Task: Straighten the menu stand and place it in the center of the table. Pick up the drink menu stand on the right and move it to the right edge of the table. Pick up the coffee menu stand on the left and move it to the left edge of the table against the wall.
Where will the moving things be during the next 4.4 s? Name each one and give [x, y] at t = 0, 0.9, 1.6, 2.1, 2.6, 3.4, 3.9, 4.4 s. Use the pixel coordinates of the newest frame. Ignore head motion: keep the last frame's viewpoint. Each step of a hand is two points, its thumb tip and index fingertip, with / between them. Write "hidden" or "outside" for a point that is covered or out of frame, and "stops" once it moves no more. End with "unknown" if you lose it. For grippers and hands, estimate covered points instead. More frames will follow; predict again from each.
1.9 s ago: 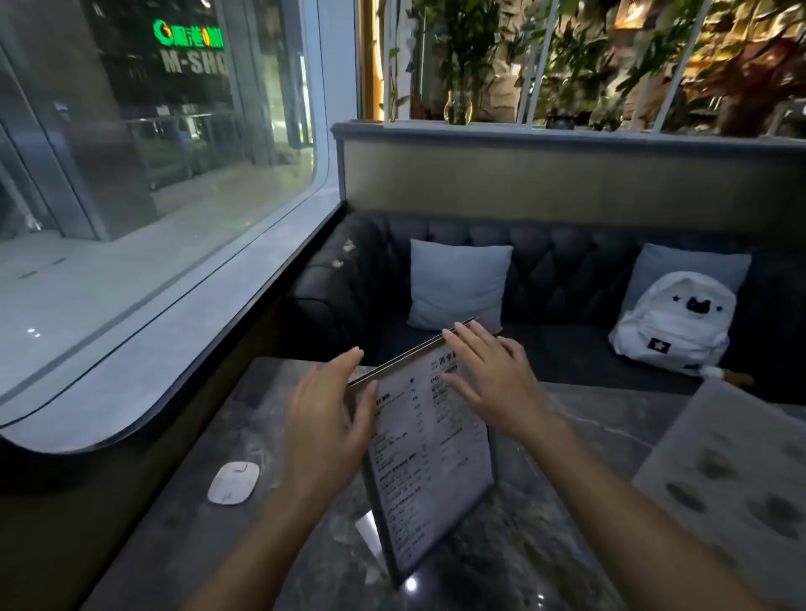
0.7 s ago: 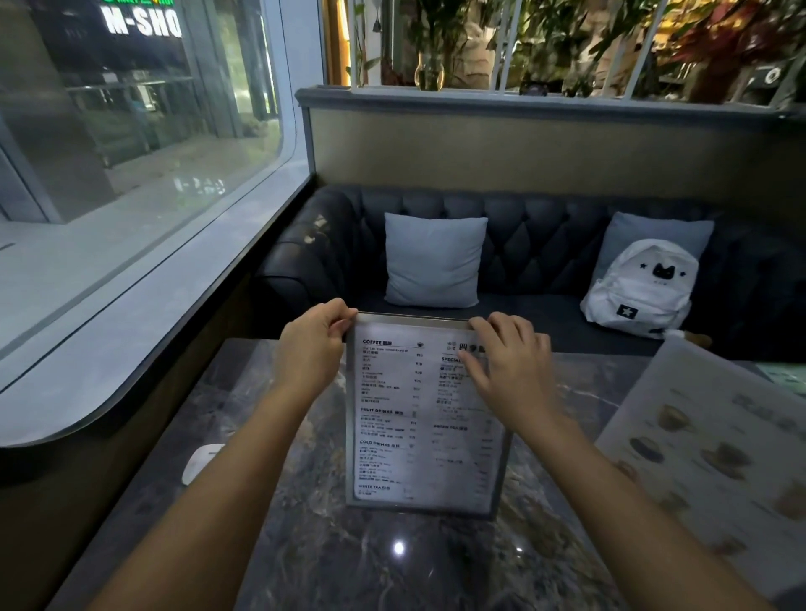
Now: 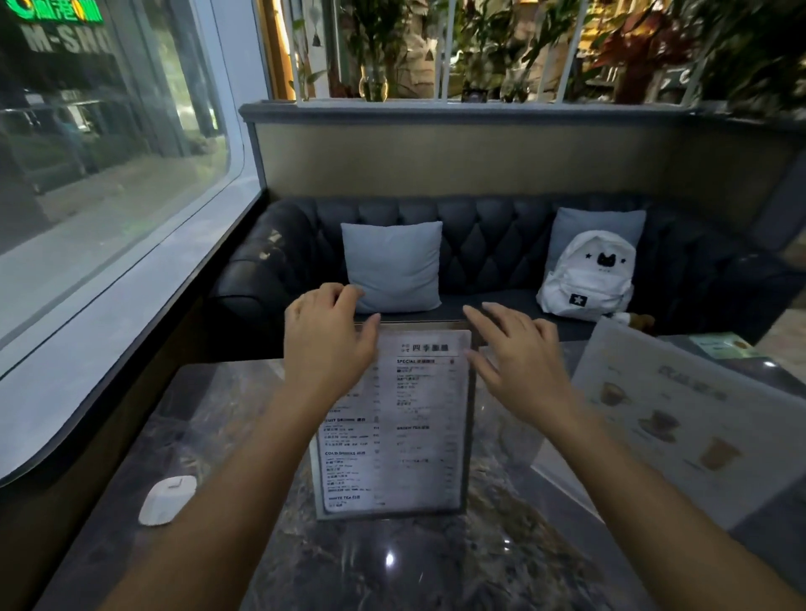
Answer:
metal-framed coffee menu stand: [393, 425] [395, 412] [395, 412] [395, 412] [395, 412] [390, 418] [390, 414] [372, 427]
clear acrylic drink menu stand: [667, 428] [686, 449] [654, 449] [646, 450] [650, 460] stops
left hand: [372, 315]/[356, 296] [607, 354]/[662, 327] [631, 384]/[666, 341] [642, 395]/[669, 348] [576, 346]/[548, 307] [321, 357]/[324, 362] [316, 432]/[319, 426] [293, 450]/[298, 443]
right hand: [470, 351]/[471, 310] outside [765, 362]/[766, 362] [771, 360]/[764, 356] [628, 305]/[631, 290] [459, 349]/[462, 351] [456, 419]/[456, 421] [443, 426]/[440, 425]

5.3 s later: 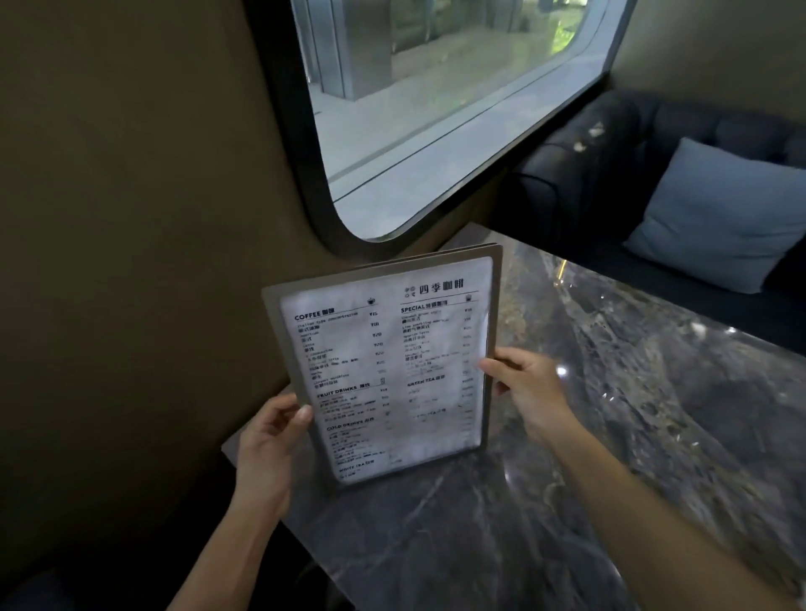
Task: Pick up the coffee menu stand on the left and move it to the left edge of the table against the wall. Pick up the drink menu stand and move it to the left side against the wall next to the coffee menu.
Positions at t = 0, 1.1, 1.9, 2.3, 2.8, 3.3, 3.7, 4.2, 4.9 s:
metal-framed coffee menu stand: [394, 368] [356, 400] [331, 390] [295, 365] [269, 351] [248, 351] [228, 360] stops
left hand: [307, 407]/[310, 403] [317, 534]/[315, 524] [296, 514]/[290, 500] [256, 480]/[251, 469] [238, 458]/[234, 455] [234, 459]/[220, 476] [371, 443]/[358, 428] [622, 530]/[613, 501] outside
right hand: [475, 362]/[473, 360] [406, 400]/[413, 357] [395, 425]/[394, 390] [364, 406]/[362, 370] [340, 391]/[348, 352] [362, 408]/[377, 368] [471, 449]/[478, 412] outside/[756, 596] outside

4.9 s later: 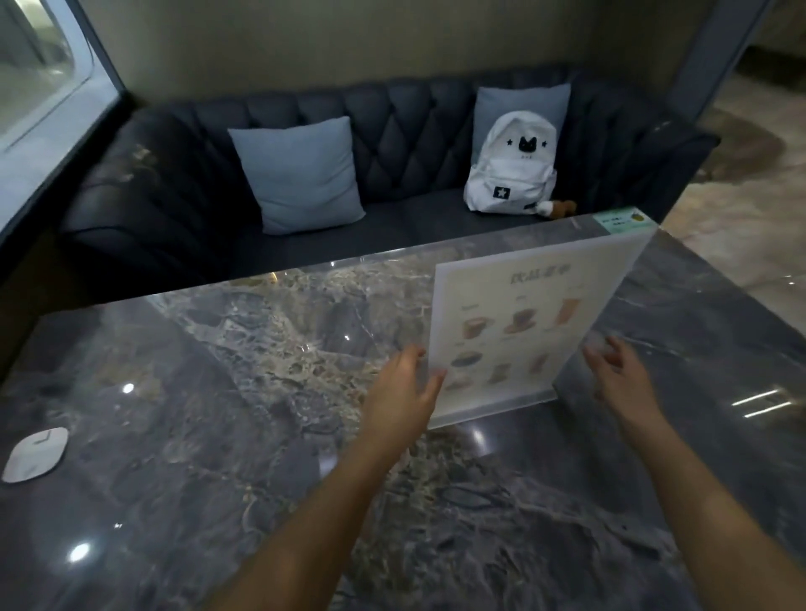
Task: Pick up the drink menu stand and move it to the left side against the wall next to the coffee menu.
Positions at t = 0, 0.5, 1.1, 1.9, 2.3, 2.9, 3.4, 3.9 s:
clear acrylic drink menu stand: [519, 330] [497, 335] [259, 343] outside outside outside outside outside
left hand: [443, 364]/[428, 351] [412, 369]/[418, 364] [182, 408]/[194, 408] outside outside outside outside outside
right hand: [584, 343]/[603, 331] [552, 327]/[550, 327] [333, 311]/[335, 312] [26, 373]/[18, 379] outside outside outside outside

